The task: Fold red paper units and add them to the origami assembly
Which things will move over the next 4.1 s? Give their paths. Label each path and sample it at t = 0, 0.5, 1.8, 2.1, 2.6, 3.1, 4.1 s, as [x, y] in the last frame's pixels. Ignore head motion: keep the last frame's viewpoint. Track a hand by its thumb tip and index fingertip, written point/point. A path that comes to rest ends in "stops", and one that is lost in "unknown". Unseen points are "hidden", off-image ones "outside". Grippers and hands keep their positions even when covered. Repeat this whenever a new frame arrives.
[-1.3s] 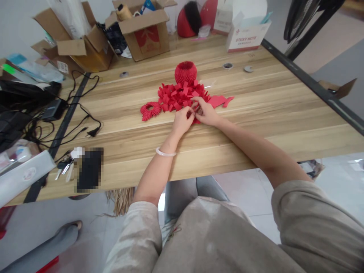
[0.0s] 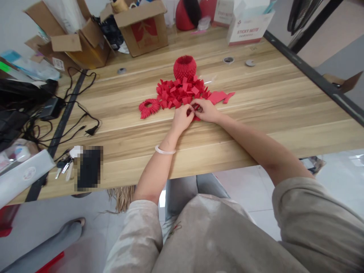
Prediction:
left hand: [192, 112]/[195, 112] [192, 112]/[195, 112] [192, 112]/[194, 112] [189, 110]/[191, 110] [184, 106]/[187, 106] [186, 109]/[191, 105] [189, 109]/[194, 106]
right hand: [196, 113]/[190, 109] [196, 113]/[190, 109] [193, 113]/[189, 109] [192, 111]/[190, 109] [193, 103]/[194, 105] [195, 98]/[197, 101] [195, 99]/[196, 100]

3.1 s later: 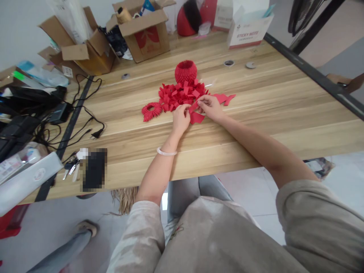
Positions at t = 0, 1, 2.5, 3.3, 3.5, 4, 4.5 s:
left hand: [187, 112]/[192, 108] [190, 111]/[195, 109] [192, 110]/[194, 109] [195, 112]/[197, 110] stops
right hand: [196, 101]/[198, 104] [196, 102]/[197, 103] [194, 107]/[192, 107] [195, 105]/[193, 107] [195, 104]/[193, 107] [195, 104]/[193, 109] [195, 106]/[194, 111]

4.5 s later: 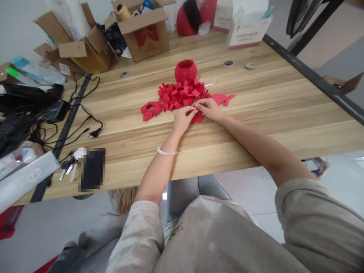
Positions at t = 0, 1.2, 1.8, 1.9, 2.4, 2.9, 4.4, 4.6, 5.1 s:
left hand: [197, 111]/[198, 110] [197, 116]/[198, 117] stops

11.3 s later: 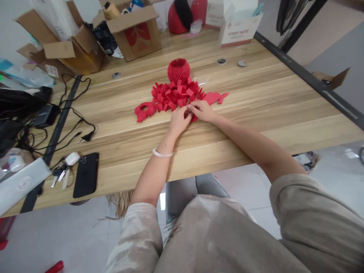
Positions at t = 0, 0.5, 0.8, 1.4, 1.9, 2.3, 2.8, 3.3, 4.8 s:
left hand: [192, 113]/[193, 112] [191, 113]/[194, 113] [191, 113]/[193, 113] [191, 113]/[193, 113] [191, 113]/[193, 112] [191, 113]/[193, 113] [191, 111]/[192, 113] [187, 108]/[187, 111] [191, 106]/[191, 103]
right hand: [188, 106]/[191, 113] [189, 107]/[191, 114] [189, 107]/[191, 114] [189, 106]/[192, 114] [189, 107]/[191, 114] [189, 107]/[191, 114] [188, 106]/[191, 113] [188, 107]/[187, 110] [192, 104]/[193, 105]

